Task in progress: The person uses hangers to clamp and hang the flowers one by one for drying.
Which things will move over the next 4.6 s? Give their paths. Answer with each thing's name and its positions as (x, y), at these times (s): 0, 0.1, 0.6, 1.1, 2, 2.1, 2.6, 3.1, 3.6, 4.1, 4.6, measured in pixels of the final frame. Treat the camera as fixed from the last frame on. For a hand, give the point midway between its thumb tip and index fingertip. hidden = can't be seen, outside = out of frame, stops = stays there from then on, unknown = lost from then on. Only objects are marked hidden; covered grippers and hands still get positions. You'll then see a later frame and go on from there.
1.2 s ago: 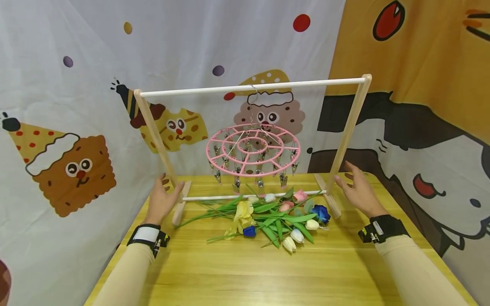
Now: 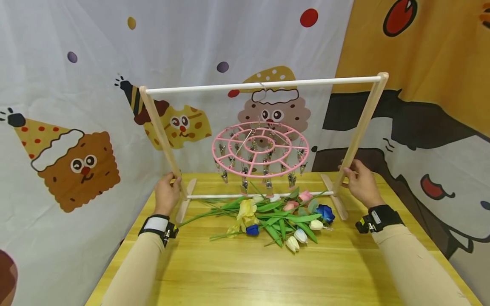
wooden rack with white rails: (262, 85) (262, 86) (267, 87) (270, 88) stops
round pink clip hanger: (260, 145) (261, 146) (265, 149) (267, 150) stops
left hand: (180, 178) (181, 178) (183, 179) (183, 180) (185, 181) (185, 182) (185, 182) (184, 182) (184, 184) (186, 186) (184, 192)
right hand: (348, 165) (349, 166) (354, 170) (358, 172) (362, 176) (362, 176) (362, 176) (363, 176) (362, 175) (361, 181) (359, 192)

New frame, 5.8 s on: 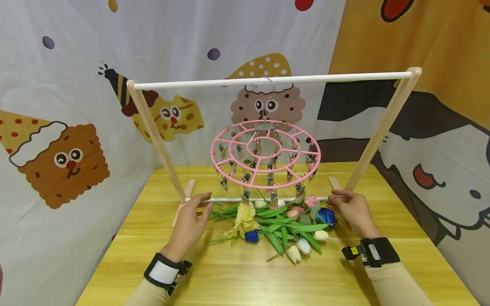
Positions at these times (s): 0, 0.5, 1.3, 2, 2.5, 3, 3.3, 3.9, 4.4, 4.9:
blue tulip with green stem: (273, 221) (273, 221) (279, 214) (288, 204) (284, 211) (284, 212) (281, 213) (284, 214) (284, 213) (286, 209)
left hand: (213, 200) (231, 204) (263, 218) (272, 210) (280, 214) (283, 217) (283, 218) (282, 223) (277, 224) (277, 202)
right hand: (335, 195) (330, 192) (334, 183) (353, 184) (350, 193) (319, 202) (310, 201) (295, 212) (298, 210) (304, 205)

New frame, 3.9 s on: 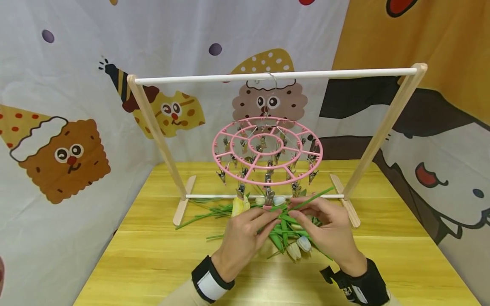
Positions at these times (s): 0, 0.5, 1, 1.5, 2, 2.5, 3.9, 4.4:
blue tulip with green stem: (285, 212) (285, 211) (288, 207) (286, 207) (283, 208) (275, 209) (265, 206) (260, 204)
left hand: (283, 220) (278, 222) (279, 199) (282, 195) (274, 194) (266, 194) (266, 193) (259, 190)
right hand: (296, 210) (299, 207) (306, 202) (303, 202) (303, 205) (296, 206) (285, 206) (287, 210)

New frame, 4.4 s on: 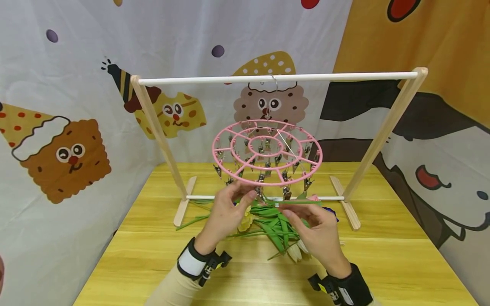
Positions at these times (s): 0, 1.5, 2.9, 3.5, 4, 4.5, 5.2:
blue tulip with green stem: (262, 205) (246, 195) (239, 192) stops
left hand: (261, 191) (239, 180) (227, 191) (235, 205) (251, 220) (257, 221) (256, 213)
right hand: (289, 212) (300, 225) (282, 236) (284, 232) (287, 226) (286, 226) (285, 221)

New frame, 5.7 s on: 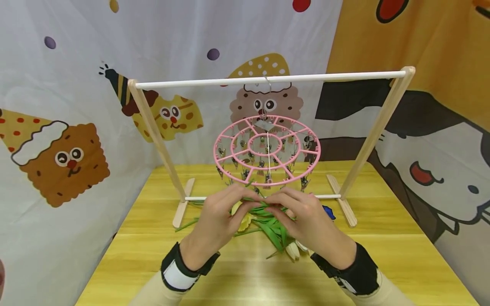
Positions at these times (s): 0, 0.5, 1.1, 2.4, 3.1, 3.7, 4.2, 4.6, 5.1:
cream tulip with green stem: (264, 202) (272, 200) (286, 199) (281, 197) (277, 198) (271, 199) (270, 198) (268, 199) (266, 199)
left hand: (263, 204) (258, 204) (251, 199) (254, 191) (253, 194) stops
right hand: (267, 210) (276, 202) (292, 193) (290, 199) (286, 201) (282, 199) (281, 199) (280, 198) (276, 199)

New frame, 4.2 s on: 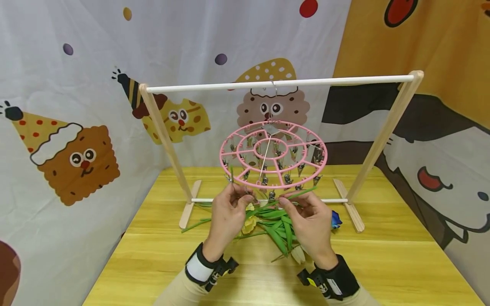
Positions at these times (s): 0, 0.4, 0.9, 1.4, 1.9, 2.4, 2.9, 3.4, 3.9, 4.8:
cream tulip with green stem: (275, 201) (273, 201) (271, 202) (269, 201) (268, 201) (268, 200) (266, 202) (253, 202) (246, 200) (235, 192)
left hand: (255, 194) (256, 196) (255, 197) (255, 197) (255, 195) (255, 192) (255, 191) (248, 189) (242, 186) (231, 179)
right hand: (286, 202) (285, 201) (282, 201) (282, 199) (280, 200) (280, 201) (277, 204) (277, 211) (281, 214) (286, 237)

